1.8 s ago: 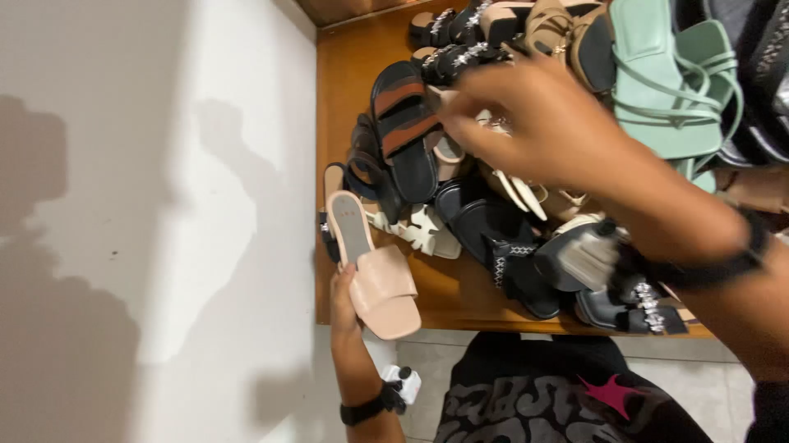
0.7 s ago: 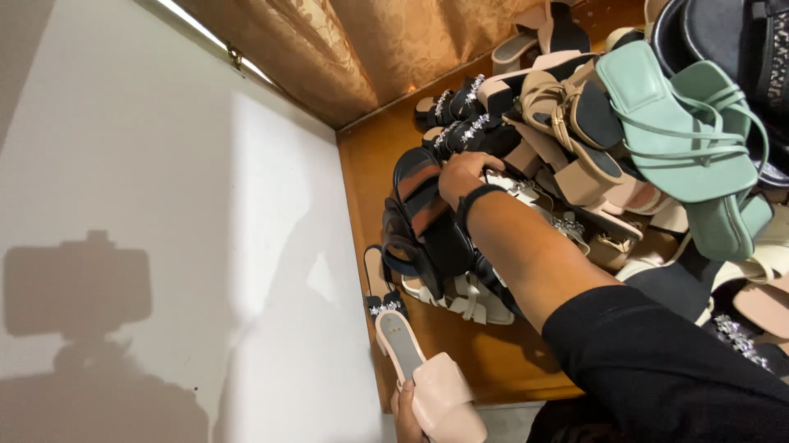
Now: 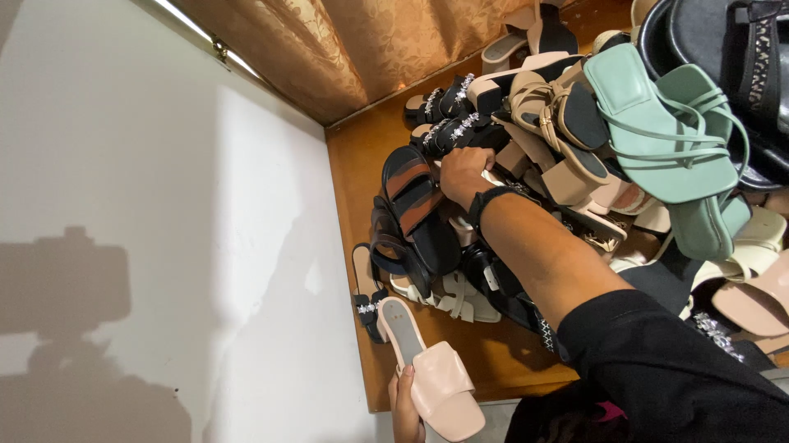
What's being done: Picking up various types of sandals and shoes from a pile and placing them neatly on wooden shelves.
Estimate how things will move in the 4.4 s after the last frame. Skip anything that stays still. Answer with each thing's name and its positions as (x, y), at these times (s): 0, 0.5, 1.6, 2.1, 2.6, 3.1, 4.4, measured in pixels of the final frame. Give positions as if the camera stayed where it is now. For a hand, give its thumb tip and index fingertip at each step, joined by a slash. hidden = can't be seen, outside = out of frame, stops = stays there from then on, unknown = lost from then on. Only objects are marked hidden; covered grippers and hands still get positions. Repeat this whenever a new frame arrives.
pale pink heeled slide sandal: (429, 372) (435, 351) (505, 318) (623, 376) outside outside outside
pale pink heeled slide sandal: hidden (474, 199) (551, 260) outside outside outside outside
left hand: (406, 367)/(418, 362) (412, 347)/(420, 341) (475, 319)/(475, 293) (607, 325)/(647, 336) outside outside outside
right hand: (460, 185)/(464, 176) (467, 175)/(466, 162) (586, 253)/(570, 243) outside/(734, 343) outside outside outside

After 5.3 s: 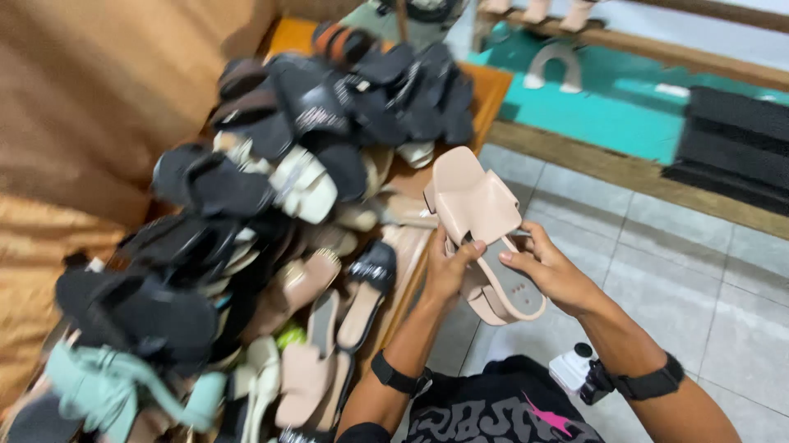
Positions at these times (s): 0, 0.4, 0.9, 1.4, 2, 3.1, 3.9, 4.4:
pale pink heeled slide sandal: (483, 297) (594, 229) (637, 109) (644, 23) outside outside outside outside
pale pink heeled slide sandal: (486, 231) (622, 174) (675, 63) outside outside outside outside outside
left hand: (481, 244)/(468, 216) (609, 181)/(598, 172) (663, 66)/(649, 58) outside outside outside outside outside
right hand: (506, 253)/(504, 225) (628, 182)/(602, 191) (678, 70)/(658, 79) outside/(660, 4) outside outside outside outside

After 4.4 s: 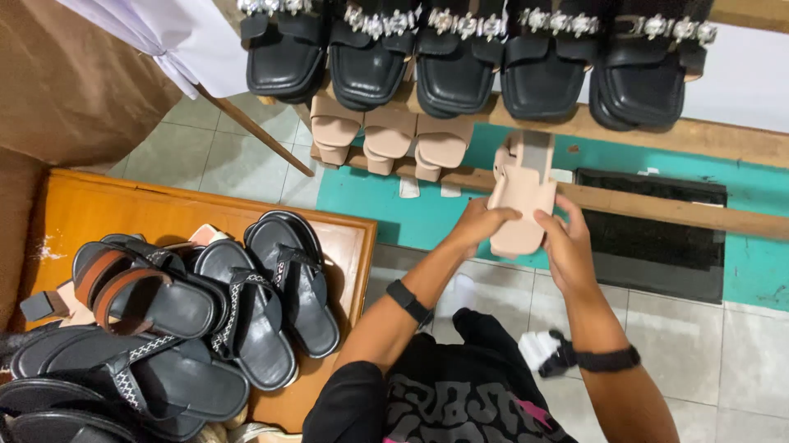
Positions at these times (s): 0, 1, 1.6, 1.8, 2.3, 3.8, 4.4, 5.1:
pale pink heeled slide sandal: (524, 197) (493, 150) (489, 153) (492, 152) (503, 157) hidden hidden hidden
left hand: (517, 214)/(518, 209) (492, 161)/(483, 154) (486, 162)/(481, 156) (472, 170)/(467, 164) (448, 165)/(423, 162) (292, 426)/(292, 412) outside outside
right hand: (538, 214)/(540, 201) (507, 138)/(507, 140) (503, 142)/(502, 141) (503, 140)/(501, 141) (506, 147)/(506, 143) (459, 288)/(458, 287) outside outside

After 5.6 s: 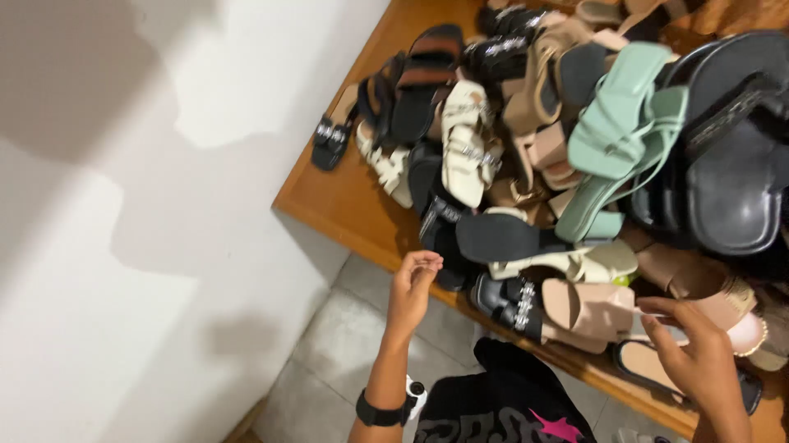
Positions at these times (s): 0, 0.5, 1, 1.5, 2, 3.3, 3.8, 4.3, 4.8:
pale pink heeled slide sandal: (550, 150) (550, 150) (550, 150) (524, 138) (508, 121) (379, 146) (368, 178) (367, 192) (389, 185)
tan strappy heeled sandal: (536, 80) (536, 80) (536, 80) (536, 80) (536, 80) (536, 80) (536, 80) (536, 80) (463, 107)
left hand: (433, 259)/(436, 254) (442, 179)/(450, 174) (419, 170)/(430, 169) (415, 170)/(425, 171) (423, 173)/(432, 165) (387, 104)/(414, 109) (360, 124)/(389, 135) (367, 135)/(390, 152) (394, 130)/(414, 147)
right hand: (645, 316)/(647, 298) (534, 232)/(542, 212) (486, 184)/(525, 123) (497, 161)/(513, 144) (488, 139)/(501, 132) (389, 210)/(381, 186) (484, 149)/(501, 127) (491, 134)/(509, 114) (484, 110)/(497, 99)

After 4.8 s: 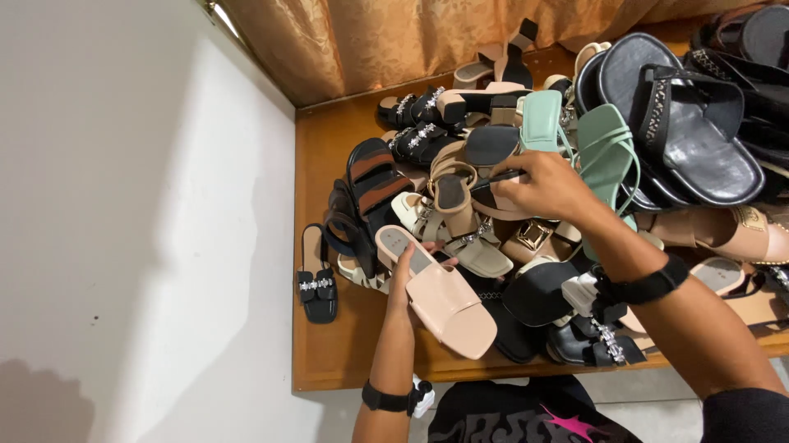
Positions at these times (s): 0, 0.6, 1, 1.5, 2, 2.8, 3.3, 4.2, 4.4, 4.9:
pale pink heeled slide sandal: (435, 292) (445, 289) (455, 286) (486, 297) (497, 303) (622, 361) outside outside outside outside
pale pink heeled slide sandal: (496, 194) (477, 183) (523, 188) (487, 233) (513, 234) (623, 299) outside outside outside outside
tan strappy heeled sandal: (452, 191) (435, 203) (436, 187) (437, 172) (437, 172) (437, 172) (437, 172) hidden hidden hidden
left hand: (410, 243)/(431, 245) (449, 254)/(443, 241) (437, 232)/(459, 232) (445, 244)/(454, 215) (448, 246)/(471, 227) (542, 272)/(571, 255) (751, 332)/(787, 317) outside outside outside
right hand: (497, 189)/(496, 174) (492, 224)/(485, 197) (617, 157)/(589, 158) (551, 234)/(526, 240) (553, 254)/(541, 262) (676, 329)/(656, 338) outside outside outside outside

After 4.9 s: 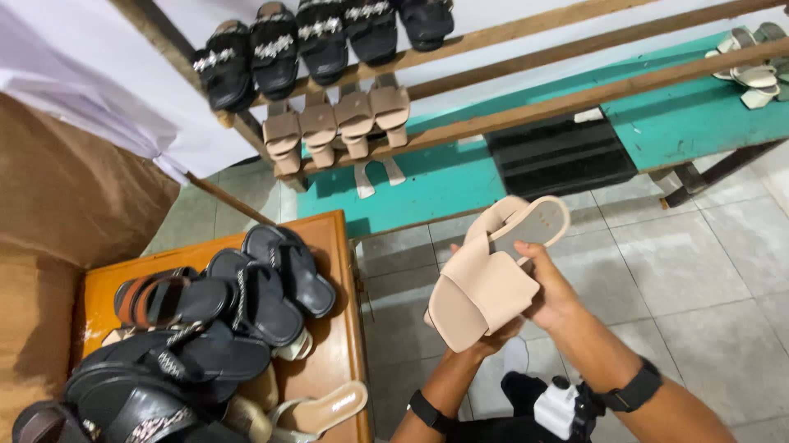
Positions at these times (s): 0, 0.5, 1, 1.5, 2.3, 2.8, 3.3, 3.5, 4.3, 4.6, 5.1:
pale pink heeled slide sandal: (491, 225) (535, 148) (481, 94) (443, 87) (424, 115) hidden hidden hidden hidden hidden hidden
pale pink heeled slide sandal: (496, 273) (545, 187) (491, 127) (465, 98) (429, 102) (422, 105) (431, 94) (431, 94) (433, 95) (433, 92) (433, 82)
left hand: (470, 292)/(455, 252) (516, 198)/(514, 188) (485, 145)/(480, 139) (462, 107)/(462, 109) (428, 107)/(423, 112) (415, 100)/(415, 105) (423, 82)/(424, 86) (423, 81)/(422, 84) (424, 82)/(412, 90) (424, 79)/(411, 87) (435, 84)/(414, 88)
right hand: (519, 244)/(494, 235) (557, 165)/(551, 158) (495, 99)/(494, 101) (469, 102)/(468, 102) (434, 98)/(433, 94) (425, 95)/(424, 90) (435, 89)/(433, 85) (435, 91)/(432, 86) (441, 86)/(440, 85) (442, 79)/(440, 82) (440, 68)/(442, 68)

